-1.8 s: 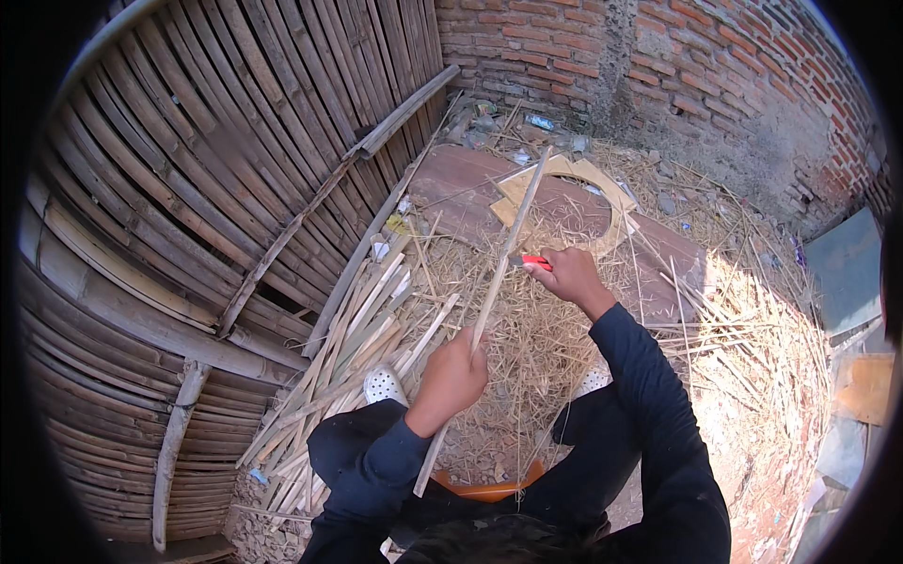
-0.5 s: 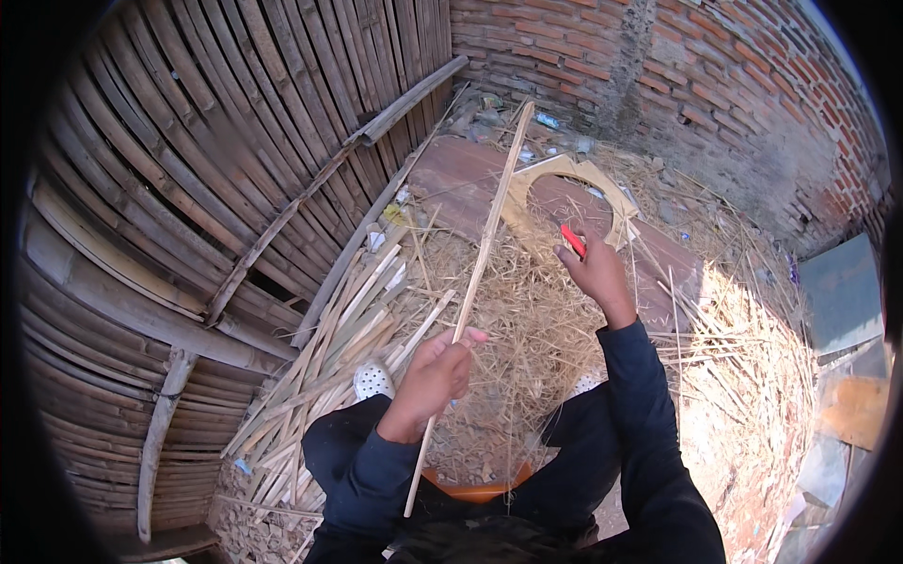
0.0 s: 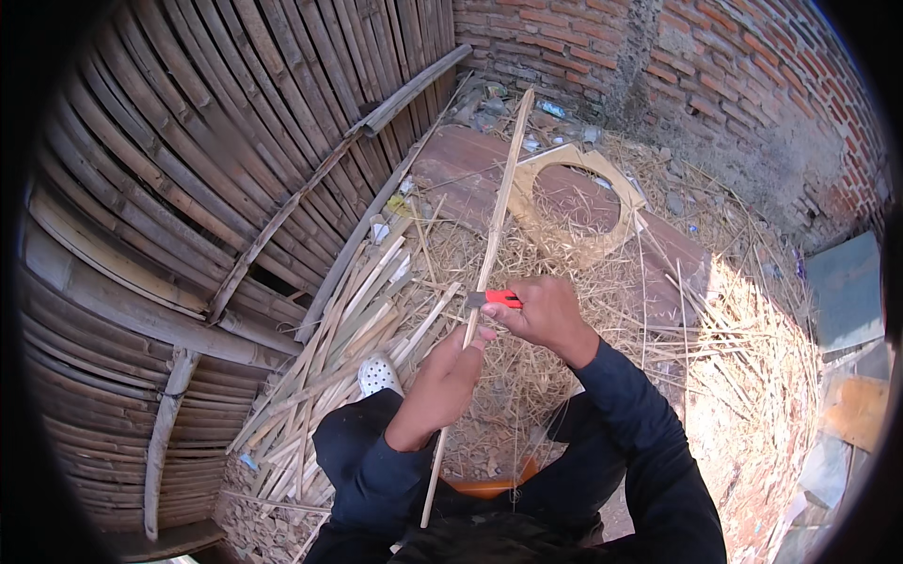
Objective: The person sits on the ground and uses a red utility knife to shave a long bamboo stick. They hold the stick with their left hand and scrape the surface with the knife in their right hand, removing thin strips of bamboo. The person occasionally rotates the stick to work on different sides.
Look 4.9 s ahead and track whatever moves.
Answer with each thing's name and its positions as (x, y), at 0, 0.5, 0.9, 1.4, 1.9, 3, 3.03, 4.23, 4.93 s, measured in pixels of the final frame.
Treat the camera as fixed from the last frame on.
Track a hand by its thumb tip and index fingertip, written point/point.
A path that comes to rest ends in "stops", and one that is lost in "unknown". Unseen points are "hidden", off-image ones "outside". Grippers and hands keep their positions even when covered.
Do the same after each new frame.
long bamboo stick: (477, 303) (469, 301) (474, 305) (496, 311) (498, 292) (450, 302) (436, 309) (420, 256) (420, 341)
red utility knife: (498, 299) (488, 306) (501, 277) (537, 252) (528, 283) (569, 275) (568, 287) (547, 279) (628, 463)
left hand: (478, 342)/(492, 337) (468, 350)/(475, 338) (471, 359)/(473, 349) (490, 352)/(491, 342) (491, 346)/(495, 330) (465, 326)/(478, 319) (455, 321)/(467, 312) (414, 358)/(363, 278) (201, 275)/(335, 294)
right hand: (483, 313)/(515, 305) (472, 316)/(507, 309) (484, 288)/(523, 281) (518, 267)/(550, 254) (517, 287)/(533, 289) (537, 257)/(533, 292) (527, 270)/(525, 305) (551, 241)/(542, 258) (621, 462)/(624, 469)

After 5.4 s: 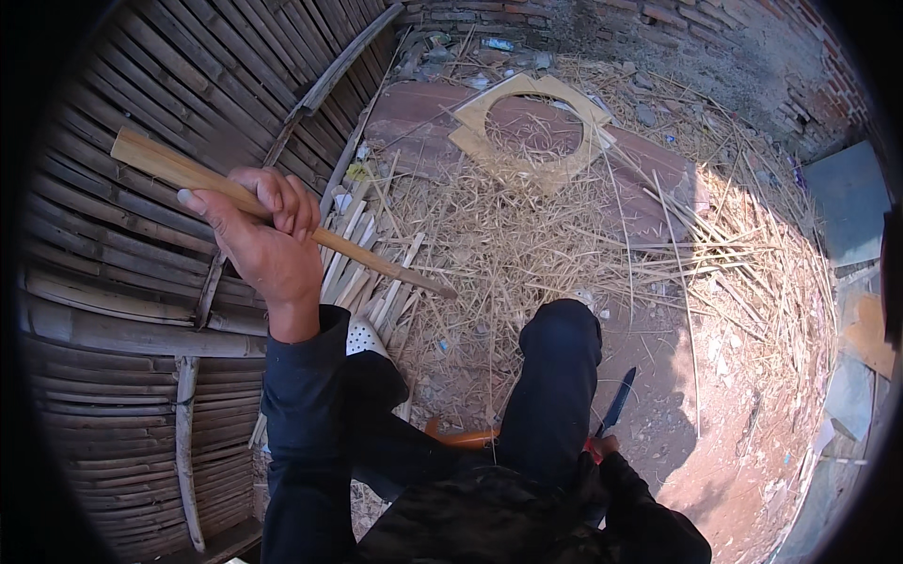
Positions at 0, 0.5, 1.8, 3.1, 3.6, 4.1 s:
long bamboo stick: (303, 228) (349, 217) (298, 295) (324, 300) (326, 287) (328, 291)
large black knife: (612, 413) (616, 405) (406, 321) (405, 328) (409, 299) (402, 298)
left hand: (182, 202)/(267, 199) (223, 163)/(298, 172) (238, 280)/(244, 302) (277, 292)/(264, 309) (252, 246)/(272, 273) (238, 251)/(271, 294)
right hand: (588, 436)/(597, 443) (594, 429)/(604, 433) (405, 348)/(416, 351) (412, 355)/(425, 357) (419, 340)/(429, 347) (419, 335)/(428, 348)

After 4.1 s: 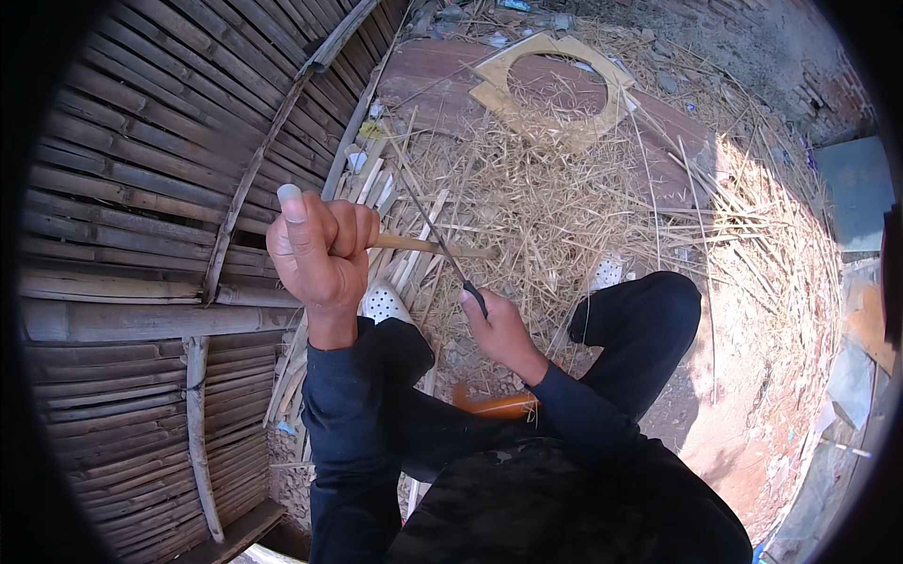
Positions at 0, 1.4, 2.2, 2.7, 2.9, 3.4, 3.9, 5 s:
long bamboo stick: (391, 241) (447, 246) (391, 218) (396, 226) (391, 220) (377, 217) (381, 212) (395, 205)
large black knife: (447, 254) (481, 253) (494, 285) (503, 305) (437, 245) (446, 265) (471, 250) (491, 284)
left hand: (274, 194)/(314, 248) (427, 163)/(400, 234) (258, 172)/(325, 186) (318, 174)/(344, 224) (308, 162)/(336, 212) (279, 167)/(300, 216) (290, 161)/(311, 211) (307, 129)/(331, 178)
right hand: (465, 295)/(471, 308) (495, 287)/(496, 311) (497, 322)/(500, 329) (494, 303)/(497, 317) (451, 300)/(449, 319) (441, 279)/(446, 293) (468, 273)/(467, 304) (490, 309)/(495, 326)

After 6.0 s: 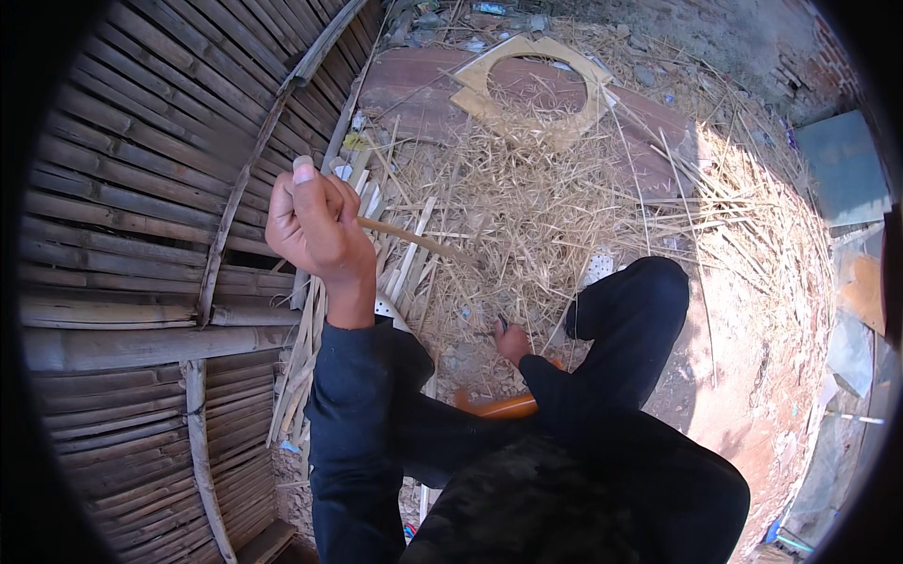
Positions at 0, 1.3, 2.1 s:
large black knife: (498, 314) (410, 258) (446, 276)
left hand: (299, 166)/(318, 213) (314, 152)/(328, 211) (296, 184)/(305, 232)
right hand: (493, 320)/(502, 330) (426, 316)/(430, 331) (450, 304)/(451, 316)

